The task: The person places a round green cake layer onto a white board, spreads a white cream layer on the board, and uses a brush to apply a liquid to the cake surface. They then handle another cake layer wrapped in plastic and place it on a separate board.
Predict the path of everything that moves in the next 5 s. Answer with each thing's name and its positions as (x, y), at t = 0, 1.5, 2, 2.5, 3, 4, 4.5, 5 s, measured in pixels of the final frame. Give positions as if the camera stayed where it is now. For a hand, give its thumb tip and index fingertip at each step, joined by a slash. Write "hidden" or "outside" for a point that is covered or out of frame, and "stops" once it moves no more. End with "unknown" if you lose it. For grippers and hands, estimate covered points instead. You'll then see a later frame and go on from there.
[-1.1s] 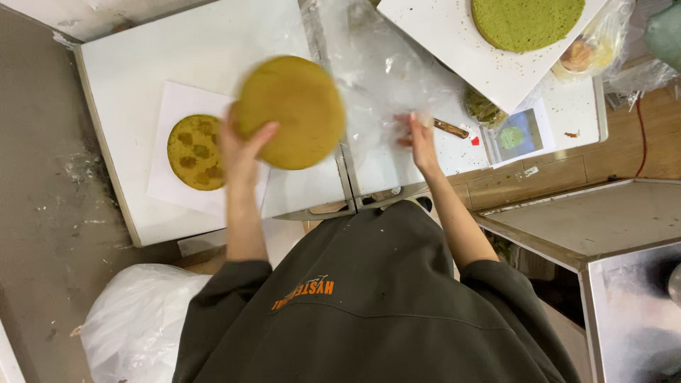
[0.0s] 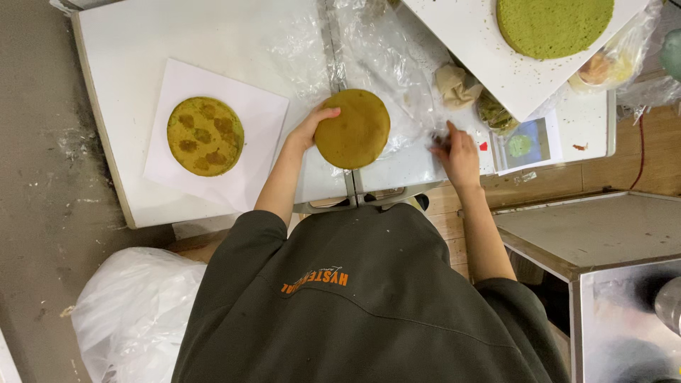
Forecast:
round olive-brown cake layer with smooth top: (352, 129) (361, 115) (364, 124) stops
long cake knife with wooden handle: (434, 135) (393, 120) (396, 154) (388, 153) (379, 152) (344, 142) (465, 165) (413, 77)
left hand: (338, 110)/(344, 98) (383, 108)/(372, 77) (387, 113)/(378, 81) (383, 108)/(378, 80) (384, 111)/(380, 84) (384, 111)/(381, 84) (389, 147)/(382, 103) (404, 172)/(395, 126)
right hand: (436, 148)/(451, 123) (406, 159)/(404, 170) (402, 174)/(400, 185) (395, 172)/(396, 181) (388, 164)/(390, 171) (375, 169)/(381, 172) (479, 208)/(480, 215) (466, 155)/(471, 135)

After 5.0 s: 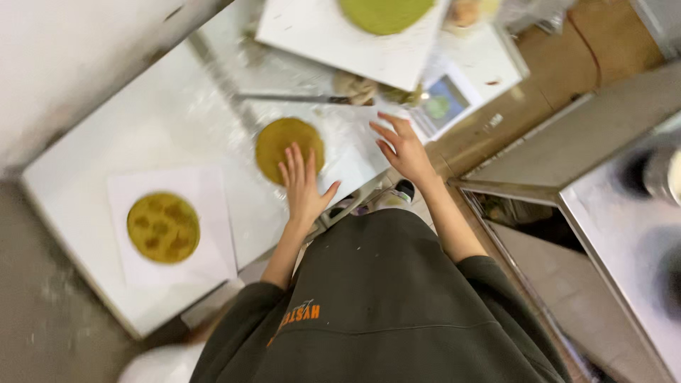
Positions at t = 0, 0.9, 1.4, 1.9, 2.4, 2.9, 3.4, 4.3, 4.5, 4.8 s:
left hand: (341, 181)/(311, 146) (654, 64)/(678, 31) outside (609, 125)/(666, 101) outside outside outside outside outside outside
right hand: (382, 143)/(375, 124) outside outside outside outside outside outside outside outside outside

